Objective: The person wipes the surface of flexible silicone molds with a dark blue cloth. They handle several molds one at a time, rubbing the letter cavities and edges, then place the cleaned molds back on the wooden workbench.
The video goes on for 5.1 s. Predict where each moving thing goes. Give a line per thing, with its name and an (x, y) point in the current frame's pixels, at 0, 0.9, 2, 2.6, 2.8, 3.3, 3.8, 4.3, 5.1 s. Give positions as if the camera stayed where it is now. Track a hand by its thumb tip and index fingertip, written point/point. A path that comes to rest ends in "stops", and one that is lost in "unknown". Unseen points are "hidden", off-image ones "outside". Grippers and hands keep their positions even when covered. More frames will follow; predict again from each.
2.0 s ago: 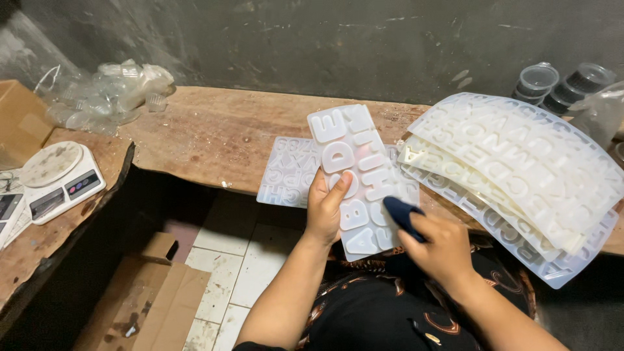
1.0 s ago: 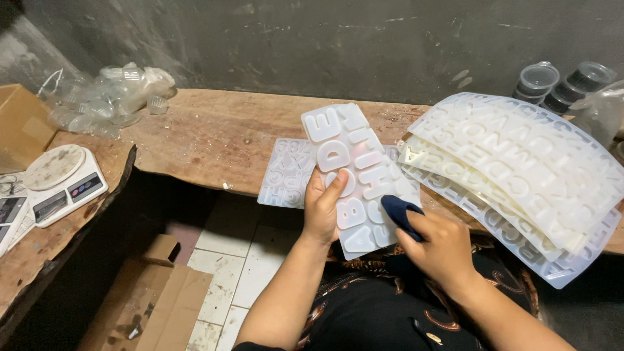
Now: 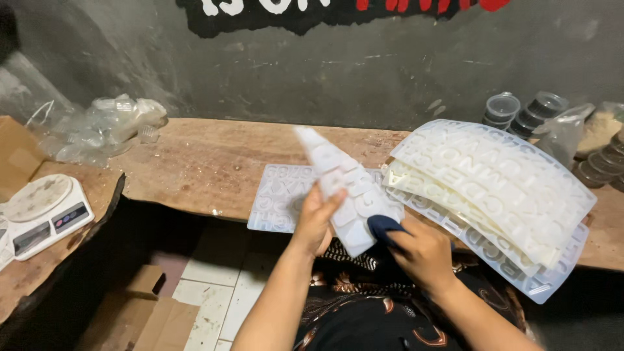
dark blue cloth: (384, 229) (391, 221) (387, 216) (396, 219) (372, 233) (368, 235) (373, 232) (386, 225) (364, 230)
small white silicone letter mold: (351, 193) (332, 189) (335, 189) (336, 189) (342, 191) (347, 192) (344, 192) stops
left hand: (346, 192)/(342, 173) (346, 204)/(330, 179) (347, 206)/(331, 180) (346, 203)/(332, 178) (350, 206)/(337, 182) (353, 219)/(339, 184) (349, 220)/(333, 183) (351, 221)/(335, 181) (353, 227)/(347, 182)
right hand: (391, 239)/(388, 235) (387, 242)/(390, 233) (386, 235)/(386, 225) (392, 240)/(394, 232) (370, 252)/(373, 238) (368, 256)/(372, 246) (372, 254)/(376, 244) (384, 244)/(390, 236) (364, 253)/(365, 242)

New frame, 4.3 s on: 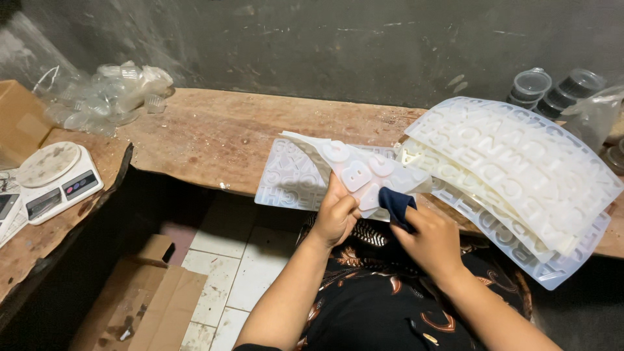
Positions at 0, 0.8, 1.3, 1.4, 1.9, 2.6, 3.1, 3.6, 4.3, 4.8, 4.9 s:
dark blue cloth: (396, 206) (374, 210) (389, 203) (389, 206) (406, 201) (450, 189) (492, 204) (538, 238) (484, 254) (474, 258) (476, 259)
small white silicone letter mold: (356, 170) (353, 168) (356, 171) (355, 170) (362, 170) (441, 148) (509, 153) stops
large translucent silicone letter and number mold: (316, 179) (316, 179) (316, 179) (316, 179) (316, 179) (316, 179) (316, 179) (345, 176) (345, 182) (344, 194) (346, 195)
left hand: (361, 201)/(346, 159) (363, 207)/(359, 160) (367, 214)/(366, 167) (368, 213)/(367, 164) (379, 211)/(383, 177) (335, 195)/(340, 171) (333, 210)/(343, 228) (325, 205)/(332, 210) (322, 222)/(331, 233) (277, 170)/(263, 160) (284, 178)/(261, 163)
right hand: (394, 225)/(400, 217) (373, 233)/(375, 222) (388, 222)/(390, 213) (388, 225)/(390, 217) (400, 227)/(414, 218) (507, 144)/(501, 146) (563, 181)/(546, 188) (604, 237)/(606, 217) (482, 228)/(482, 217) (470, 234)/(469, 221) (472, 236)/(471, 223)

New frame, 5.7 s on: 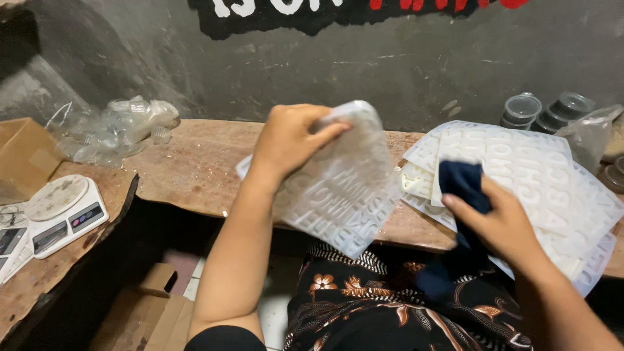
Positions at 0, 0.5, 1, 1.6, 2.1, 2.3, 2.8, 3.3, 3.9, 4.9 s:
dark blue cloth: (464, 224) (459, 193) (473, 214) (508, 211) (448, 187) (399, 187) (401, 193) (411, 187) (406, 186) (410, 192)
large translucent silicone letter and number mold: (336, 185) (386, 168) (412, 152) (437, 189) (402, 204) (397, 227) (402, 227) (402, 220) stops
left hand: (348, 126)/(342, 119) (341, 109)/(310, 58) (350, 128)/(355, 136) (380, 148)/(380, 138) (378, 176)/(383, 166) (387, 203)/(385, 173) (389, 210)/(387, 181) (385, 208)/(381, 177) (372, 201)/(362, 167) (379, 207)/(363, 166)
right hand: (447, 200)/(448, 184) (454, 113)/(458, 128) (492, 122)/(506, 146) (525, 108)/(538, 130) (452, 172)/(457, 182) (398, 204)/(397, 196) (402, 209)/(401, 204) (406, 197)/(407, 193) (408, 205)/(404, 199) (413, 204)/(411, 203)

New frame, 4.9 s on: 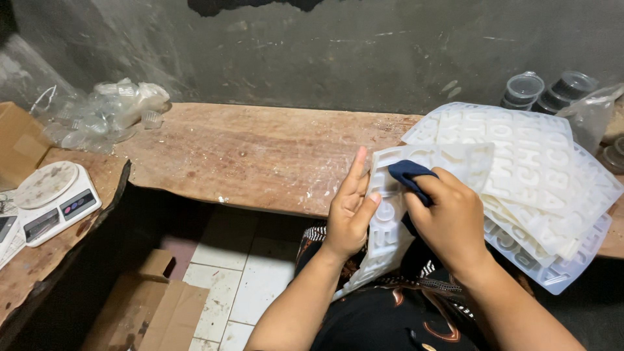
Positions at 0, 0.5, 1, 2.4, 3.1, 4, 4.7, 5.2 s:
dark blue cloth: (409, 177) (393, 189) (400, 234) (407, 190) (399, 238) (392, 177) (405, 196) (400, 198)
large translucent silicone letter and number mold: (398, 207) (392, 213) (388, 201) (395, 207) (381, 204) (384, 215) (391, 204) (385, 202)
left hand: (378, 193)/(362, 151) (372, 187)/(363, 153) (388, 205)/(377, 164) (377, 194)/(370, 162) (377, 193)/(370, 166) (379, 195)/(372, 166) (377, 192)/(365, 155) (374, 185)/(372, 161)
right hand: (412, 190)/(411, 189) (395, 212)/(404, 215) (389, 210)/(376, 190) (407, 207)/(409, 199) (393, 207)/(378, 191) (392, 192)/(395, 189) (412, 193)/(404, 188) (400, 217)/(396, 208)

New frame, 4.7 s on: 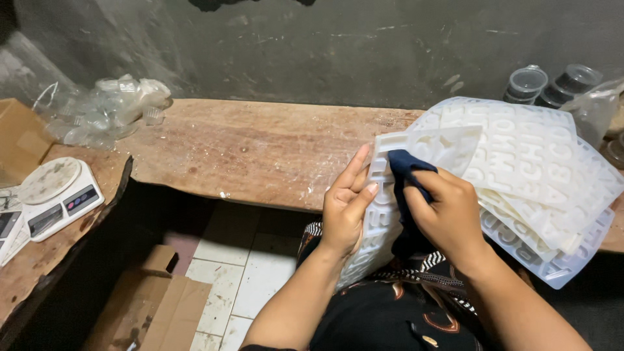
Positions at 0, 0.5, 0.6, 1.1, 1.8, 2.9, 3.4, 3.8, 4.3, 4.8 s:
dark blue cloth: (406, 190) (401, 192) (397, 193) (393, 202) (417, 209) (392, 194) (407, 183) (389, 198) (412, 222) (385, 186)
large translucent silicone letter and number mold: (392, 198) (385, 196) (383, 197) (385, 185) (410, 185) (378, 192) (386, 193) (378, 194) (389, 184) (383, 186)
left hand: (378, 186)/(365, 149) (375, 179)/(372, 155) (377, 182)/(374, 153) (389, 203)/(375, 159) (384, 199)/(373, 156) (372, 195)/(364, 154) (374, 202)/(371, 161) (366, 203)/(365, 167) (365, 198)/(362, 156) (370, 196)/(366, 158)
right hand: (412, 187)/(404, 182) (400, 211)/(397, 202) (396, 211)/(395, 202) (394, 217)/(394, 213) (429, 208)/(417, 203) (392, 218)/(393, 208) (412, 199)/(405, 192) (399, 219)/(405, 223) (410, 196)/(399, 190) (386, 205)/(382, 199)

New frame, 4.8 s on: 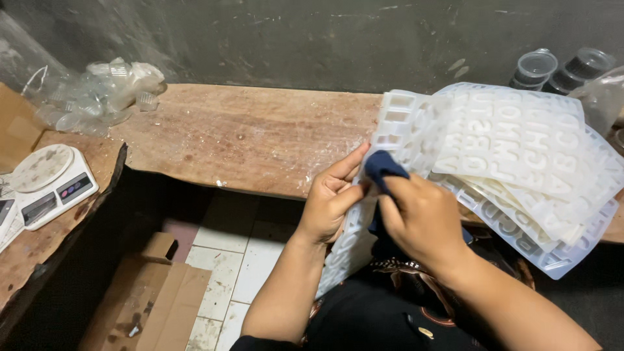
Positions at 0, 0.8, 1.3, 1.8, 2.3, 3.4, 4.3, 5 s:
dark blue cloth: (384, 175) (392, 199) (401, 190) (393, 175) (421, 203) (448, 210) (473, 176) (401, 202)
large translucent silicone letter and number mold: (382, 175) (389, 167) (380, 181) (371, 202) (382, 178) (420, 143) (396, 167) (383, 183)
left hand: (369, 186)/(365, 147) (357, 188)/(357, 145) (369, 191)/(369, 149) (360, 195)/(361, 158) (358, 182)/(355, 142) (370, 178)/(360, 134) (373, 177)/(363, 138) (376, 182)/(362, 139)
right hand: (385, 195)/(381, 189) (404, 198)/(393, 194) (415, 176)/(404, 173) (405, 183)/(410, 190) (426, 180)/(423, 173) (463, 145)/(461, 147) (492, 139)/(503, 158) (392, 189)/(388, 181)

